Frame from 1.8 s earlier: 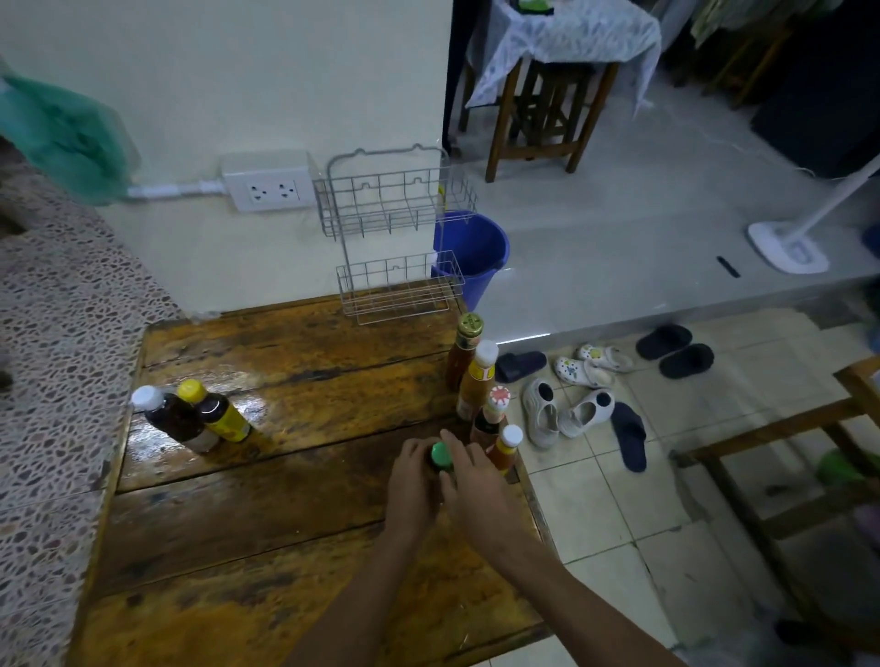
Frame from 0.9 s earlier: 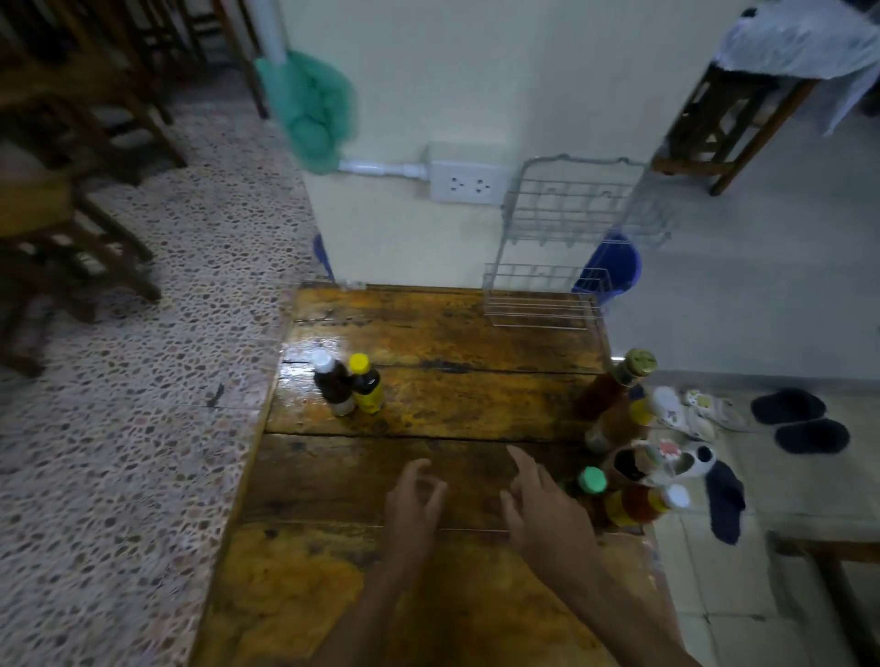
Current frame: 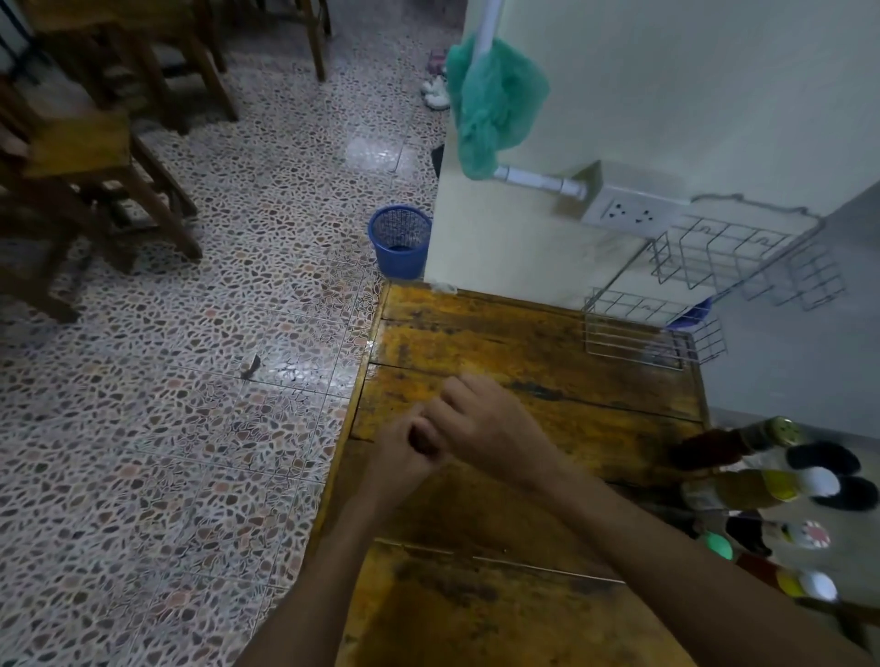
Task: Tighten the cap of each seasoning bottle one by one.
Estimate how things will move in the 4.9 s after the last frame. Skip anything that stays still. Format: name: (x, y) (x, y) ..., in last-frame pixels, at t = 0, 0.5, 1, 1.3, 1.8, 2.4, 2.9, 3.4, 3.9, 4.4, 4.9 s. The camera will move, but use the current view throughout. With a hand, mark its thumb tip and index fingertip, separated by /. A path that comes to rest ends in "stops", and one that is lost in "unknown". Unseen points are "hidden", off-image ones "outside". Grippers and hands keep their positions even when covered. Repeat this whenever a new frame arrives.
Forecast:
dark brown bottle with white cap: (424, 439) (515, 510) (561, 547) (546, 553) (552, 548) (574, 535) (694, 480) stops
small dark bottle with yellow cap and label: (471, 406) (471, 406) (471, 406) (471, 406) (471, 406) (471, 406) (471, 406) (471, 406) (471, 406) (470, 412) (522, 482)
left hand: (453, 453)/(445, 441) (508, 543)/(493, 514) (570, 592)/(563, 548) (540, 579)/(524, 547) (556, 603)/(550, 561) (591, 562)/(560, 508) (706, 495)/(684, 460) (707, 502)/(684, 462) (501, 470)/(477, 458) (493, 427)/(479, 397) (528, 515)/(516, 484)
right hand: (435, 410)/(447, 411) (548, 461)/(552, 486) (608, 514)/(612, 525) (588, 513)/(594, 544) (604, 513)/(608, 533) (619, 508)/(634, 524) (724, 467)/(735, 457) (722, 470)/(730, 457) (540, 445)/(551, 409) (474, 407)/(483, 389) (559, 446)/(580, 465)

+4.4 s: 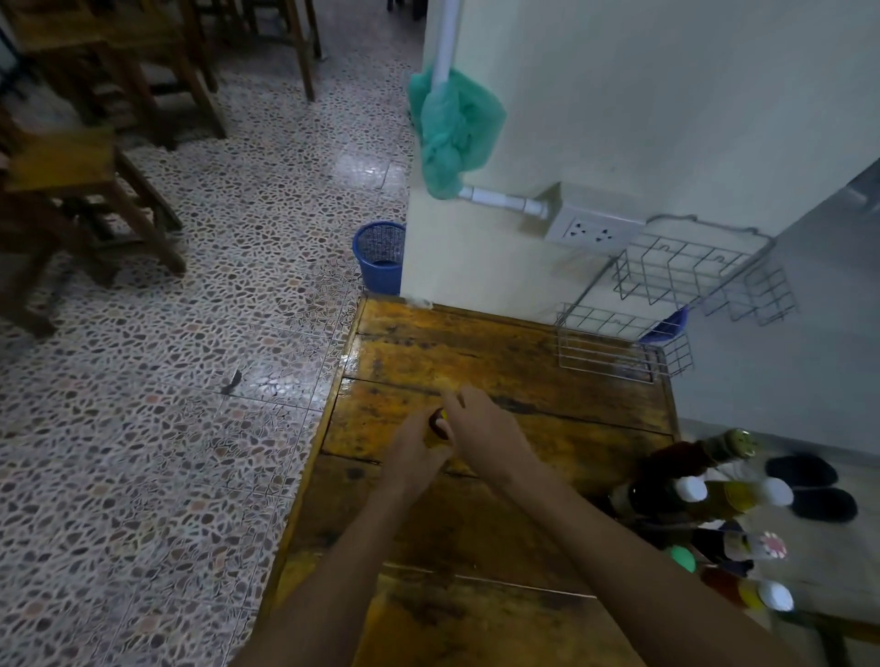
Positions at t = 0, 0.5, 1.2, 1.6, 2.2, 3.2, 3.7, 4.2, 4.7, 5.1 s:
small dark bottle with yellow cap and label: (439, 425) (486, 495) (511, 546) (513, 556) (496, 558) (504, 574) (506, 572) (519, 583) (620, 489) (680, 418)
left hand: (460, 440)/(447, 410) (491, 529)/(480, 498) (516, 573)/(500, 543) (514, 580)/(501, 547) (481, 588)/(478, 555) (493, 596)/(485, 551) (482, 624)/(479, 569) (487, 628)/(490, 569) (618, 518)/(609, 473) (677, 449)/(676, 396)
right hand: (439, 420)/(449, 402) (517, 458)/(540, 477) (545, 529)/(563, 533) (563, 524)/(574, 556) (538, 535)/(541, 517) (547, 558)/(548, 589) (553, 564)/(548, 585) (566, 581)/(570, 611) (649, 486)/(668, 493) (712, 401)/(710, 392)

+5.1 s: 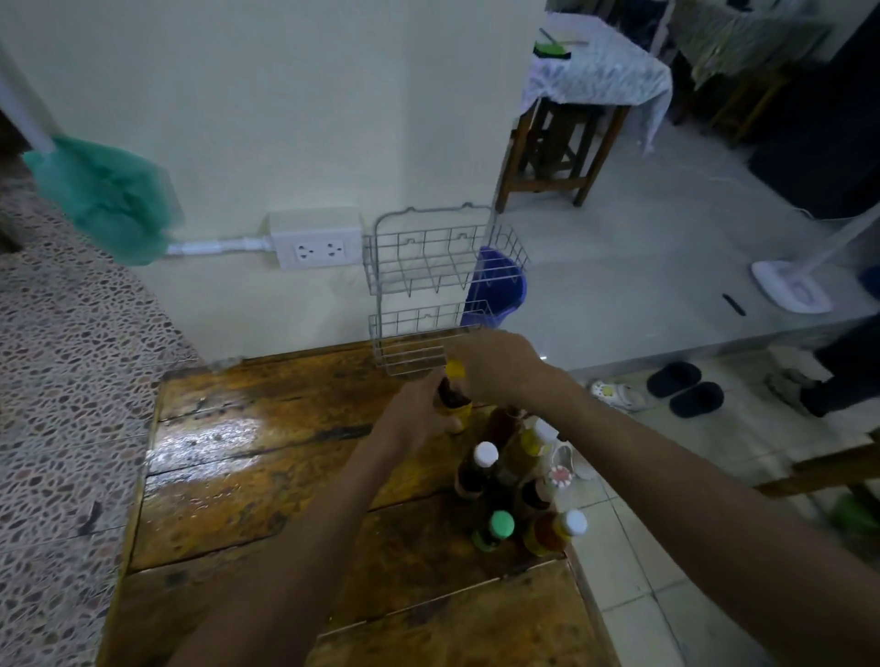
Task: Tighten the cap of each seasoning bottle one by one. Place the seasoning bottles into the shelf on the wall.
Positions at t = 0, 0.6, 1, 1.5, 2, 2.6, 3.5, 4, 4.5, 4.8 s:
small dark bottle with yellow cap and label: (452, 393) (460, 415) (456, 418) stops
tall red sauce bottle with gold cap: (503, 424) (503, 424) (503, 424) (503, 424) (520, 405) (557, 285) (393, 204) (384, 214) (386, 213) (396, 212)
left hand: (464, 422)/(455, 372) (447, 436)/(453, 391) (462, 440)/(456, 393) (439, 423)/(446, 375) (534, 405)/(536, 374) (580, 259)/(580, 213) (407, 165)/(389, 127) (399, 182)/(385, 145) (403, 188)/(381, 124) (510, 282)/(491, 261)
right hand: (454, 371)/(455, 362) (465, 403)/(468, 386) (459, 415)/(461, 399) (471, 389)/(471, 378) (534, 421)/(524, 390) (543, 274)/(555, 264) (387, 240)/(399, 206) (382, 251)/(392, 209) (389, 250)/(401, 196) (490, 292)/(486, 275)

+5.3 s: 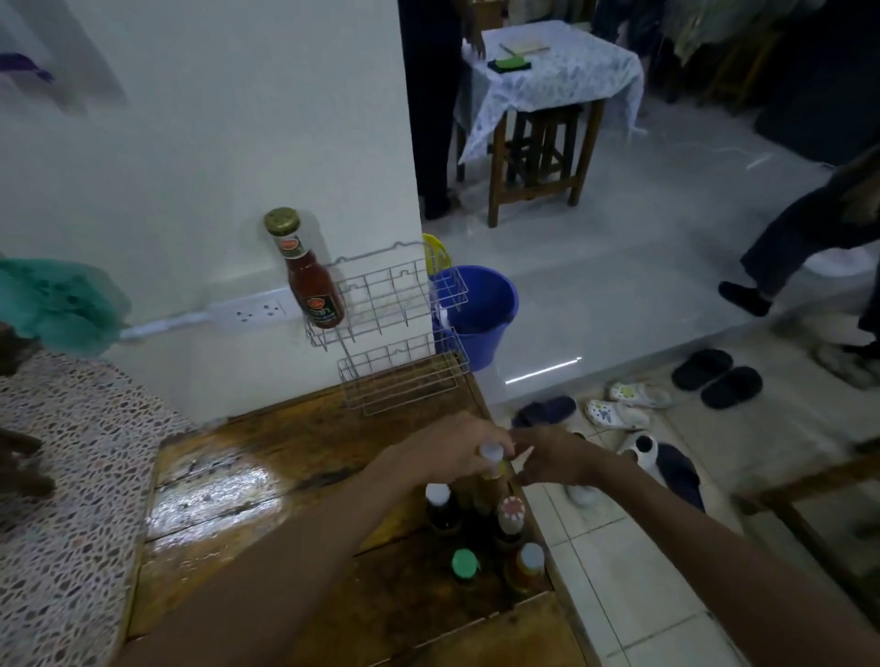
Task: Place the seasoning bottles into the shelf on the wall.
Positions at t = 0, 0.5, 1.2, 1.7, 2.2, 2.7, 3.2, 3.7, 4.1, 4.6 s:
tall orange sauce bottle with white cap: (494, 474) (448, 325) (360, 156) (355, 208) (344, 250) (348, 259) (348, 259) (349, 261) (347, 259) (346, 252)
left hand: (497, 463)/(512, 447) (452, 276)/(474, 254) (329, 30)/outside (326, 133)/(333, 91) (314, 193)/(326, 166) (324, 194)/(333, 181) (326, 197)/(331, 183) (333, 225)/(329, 179) (332, 227)/(323, 171) (392, 468)/(389, 447)
right hand: (521, 478)/(501, 450) (455, 349)/(443, 310) (354, 187)/(369, 147) (369, 251)/(368, 209) (349, 287)/(358, 251) (346, 294)/(357, 259) (346, 294)/(359, 258) (349, 297)/(368, 254) (370, 299)/(388, 252) (450, 451)/(430, 425)

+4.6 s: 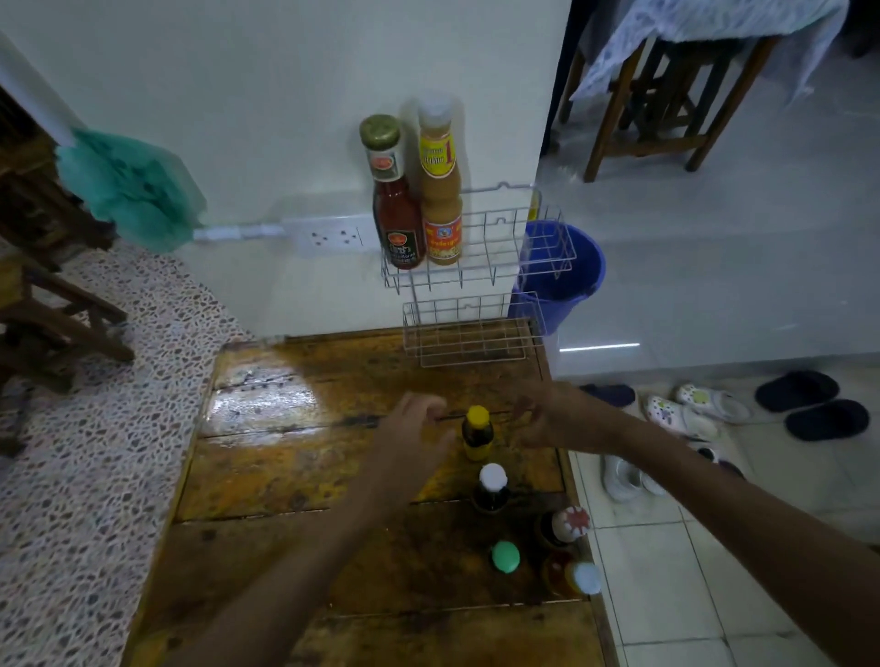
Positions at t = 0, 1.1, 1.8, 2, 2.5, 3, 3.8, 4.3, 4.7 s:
dark brown bottle with white cap: (491, 490) (389, 321) (416, 300) stops
small dark bottle with yellow cap and label: (477, 432) (478, 311) (451, 304) (445, 300) (442, 299) (448, 332) (440, 323) (447, 301) (444, 307)
left hand: (448, 440)/(449, 416) (401, 343)/(383, 315) (428, 317)/(414, 303) (423, 317)/(409, 301) (426, 319)/(409, 302) (431, 384)/(403, 339) (423, 322)/(407, 301) (417, 317)/(405, 306) (417, 317)/(405, 306)
right hand: (514, 436)/(498, 402) (470, 332)/(475, 298) (450, 319)/(455, 295) (446, 316)/(447, 286) (444, 317)/(448, 295) (486, 377)/(484, 333) (441, 334)/(442, 306) (438, 302)/(448, 296) (443, 311)/(447, 289)

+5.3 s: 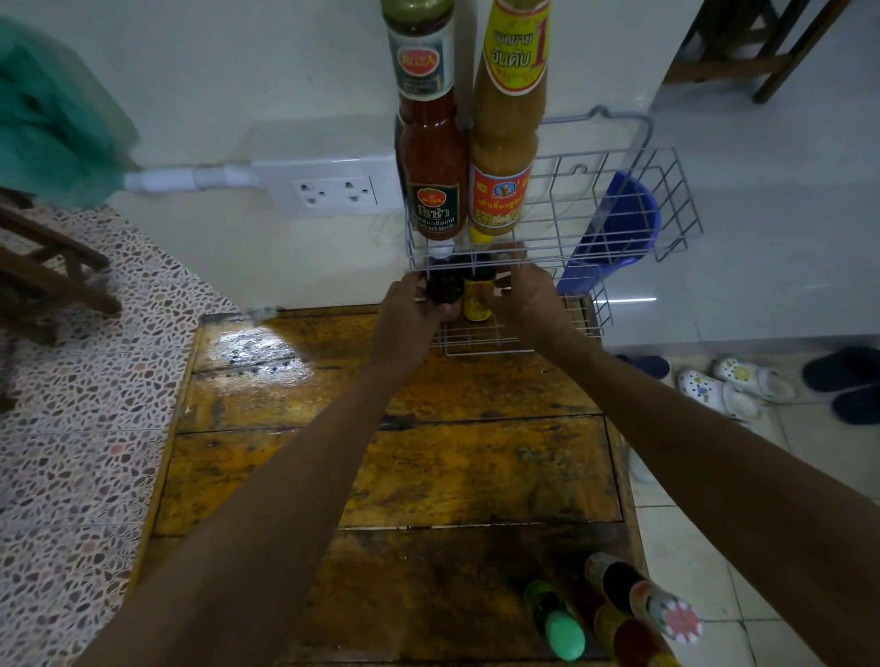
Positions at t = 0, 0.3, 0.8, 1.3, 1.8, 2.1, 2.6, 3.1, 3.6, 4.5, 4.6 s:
small green-capped bottle: (553, 619) (553, 619) (553, 619) (547, 608) (500, 303) (509, 294) stops
dark bottle with red-and-white cap: (639, 594) (639, 594) (639, 594) (637, 585) (569, 302) (549, 283) (546, 266) (544, 267) (546, 266) (554, 279) (554, 279)
left hand: (449, 305)/(430, 278) (442, 320)/(419, 292) (510, 639)/(521, 562) (562, 635)/(563, 573) (520, 316)/(493, 275) (523, 308)/(494, 285) (521, 306)/(495, 301) (484, 315)/(476, 312) (478, 324)/(475, 309) (524, 409)/(514, 378) (543, 482)/(535, 432)
right hand: (475, 295)/(486, 257) (481, 302)/(495, 262) (637, 572)/(609, 523) (641, 594)/(610, 549) (559, 322)/(565, 278) (534, 315)/(545, 282) (536, 293)/(550, 258) (511, 308)/(555, 261) (507, 303)/(556, 264) (599, 362)/(614, 341) (631, 436)/(637, 411)

